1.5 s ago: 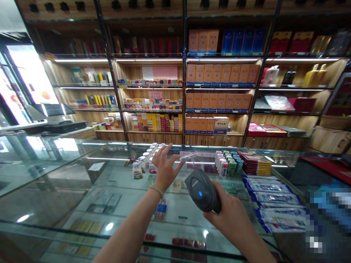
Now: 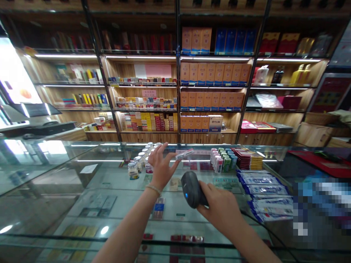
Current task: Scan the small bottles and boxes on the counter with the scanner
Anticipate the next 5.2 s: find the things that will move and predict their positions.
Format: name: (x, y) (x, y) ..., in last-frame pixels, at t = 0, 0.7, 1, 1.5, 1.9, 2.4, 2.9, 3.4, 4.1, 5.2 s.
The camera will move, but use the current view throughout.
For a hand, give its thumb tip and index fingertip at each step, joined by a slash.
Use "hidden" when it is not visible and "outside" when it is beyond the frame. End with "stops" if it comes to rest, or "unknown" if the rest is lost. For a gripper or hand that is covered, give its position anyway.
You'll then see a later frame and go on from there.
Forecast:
black barcode scanner: (196, 194) (195, 200) (194, 202) (194, 203) (199, 205) stops
slim pink and white candy box: (184, 154) (185, 154) (185, 154) (186, 154) (191, 156) (195, 159) (199, 160) (214, 155) (221, 164) (222, 165)
left hand: (178, 159)/(176, 156) (179, 159)/(177, 156) (179, 160)/(177, 156) (180, 160)/(178, 156) (183, 161)/(181, 157) (188, 163)/(186, 160) (196, 167)/(194, 164) (209, 161)/(208, 149) (215, 164)/(218, 158) (217, 164)/(221, 157)
right hand: (202, 203)/(198, 185) (198, 208)/(195, 190) (197, 211)/(194, 192) (192, 219)/(193, 193) (206, 172)/(207, 161) (205, 160)/(204, 155) (205, 160)/(203, 156) (220, 153)/(219, 150) (224, 163)/(224, 161) (223, 167)/(223, 161)

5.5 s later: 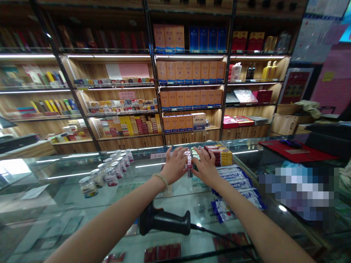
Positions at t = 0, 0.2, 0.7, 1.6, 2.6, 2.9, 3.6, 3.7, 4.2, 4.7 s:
left hand: (186, 167)/(189, 159) (186, 166)/(189, 159) (186, 165)/(189, 158) (186, 170)/(187, 154) (177, 161)/(174, 146) (169, 162)/(166, 147) (132, 167)/(129, 153) (129, 167)/(125, 153) (106, 173)/(97, 160) (101, 182)/(99, 174)

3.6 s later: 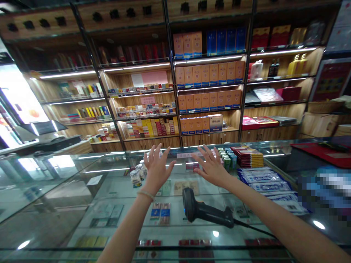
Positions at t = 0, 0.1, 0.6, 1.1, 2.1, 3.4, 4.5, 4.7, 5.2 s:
small white gum bottle with purple label: (151, 170) (151, 170) (151, 170) (151, 170) (152, 175) (182, 177) (184, 172) (184, 172) (188, 168)
left hand: (173, 161)/(169, 148) (170, 161)/(166, 149) (151, 165)/(145, 154) (146, 172)/(144, 166) (148, 173)/(148, 170) (180, 174)/(179, 172) (181, 177)/(180, 172) (181, 175)/(180, 171) (182, 178)/(179, 166)
right hand: (194, 170)/(192, 155) (191, 170)/(189, 156) (172, 171)/(170, 158) (162, 171)/(158, 159) (158, 173)/(153, 167) (186, 174)/(183, 169) (191, 170)/(188, 164) (194, 171)/(191, 166) (195, 172)/(196, 165)

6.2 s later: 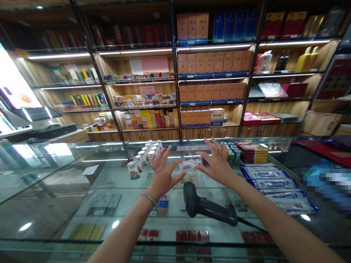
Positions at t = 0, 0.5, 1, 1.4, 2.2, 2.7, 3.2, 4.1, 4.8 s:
black barcode scanner: (203, 205) (203, 205) (203, 205) (203, 205) (203, 205) (199, 204) (204, 198) (202, 194) (203, 193)
small white gum bottle with purple label: (190, 164) (190, 165) (189, 166) (187, 164) (184, 161) (184, 162) (183, 161) (179, 158) (179, 158)
left hand: (183, 172)/(181, 164) (184, 172)/(182, 163) (184, 172)/(182, 163) (181, 170)/(179, 162) (178, 168)/(175, 160) (179, 168)/(176, 161) (178, 167)/(175, 160) (175, 165)/(171, 158) (175, 165)/(171, 157)
right hand: (197, 165)/(197, 154) (197, 168)/(197, 161) (196, 168)/(196, 162) (194, 166)/(192, 158) (193, 218)/(198, 182) (195, 213)/(200, 198) (206, 208)/(202, 183) (206, 207)/(202, 186) (207, 205)/(203, 186)

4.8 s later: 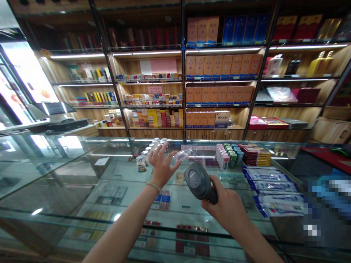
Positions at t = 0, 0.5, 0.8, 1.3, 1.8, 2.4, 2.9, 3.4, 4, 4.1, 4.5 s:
black barcode scanner: (204, 187) (211, 174) (208, 181) (206, 187) (206, 187) (207, 186) (212, 188) stops
small white gum bottle with purple label: (183, 154) (183, 154) (184, 155) (184, 155) (185, 156) (185, 155) (191, 157) (197, 155) (213, 148) (213, 148) (210, 149)
left hand: (179, 161)/(176, 153) (179, 160)/(177, 153) (180, 160)/(177, 154) (180, 161)/(178, 154) (180, 161)/(178, 154) (181, 161)/(179, 154) (185, 162)/(183, 155) (192, 161)/(189, 154) (212, 153)/(207, 149) (212, 154)/(207, 150) (205, 155)/(203, 152)
right hand: (208, 198)/(204, 180) (214, 181)/(215, 166) (214, 189)/(211, 175) (212, 193)/(206, 178) (211, 193)/(207, 178) (205, 193)/(209, 177) (197, 161)/(201, 155) (199, 158)/(205, 154) (216, 146)/(221, 141) (216, 147)/(221, 141) (219, 145)/(218, 146)

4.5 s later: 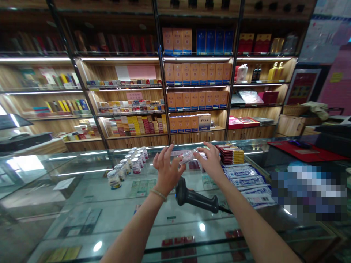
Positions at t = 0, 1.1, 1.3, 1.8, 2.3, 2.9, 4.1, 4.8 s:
left hand: (183, 163)/(181, 160) (186, 170)/(183, 165) (187, 169)/(182, 165) (189, 168)/(182, 167) (192, 160)/(186, 160) (192, 165)/(187, 163) (186, 165)/(188, 154) (186, 158)/(188, 150)
right hand: (195, 152)/(196, 152) (192, 159)/(189, 152) (193, 156)/(194, 145) (191, 157)/(191, 154) (194, 145)/(190, 148) (191, 151)/(191, 153) (193, 163)/(192, 154) (191, 156)/(191, 148)

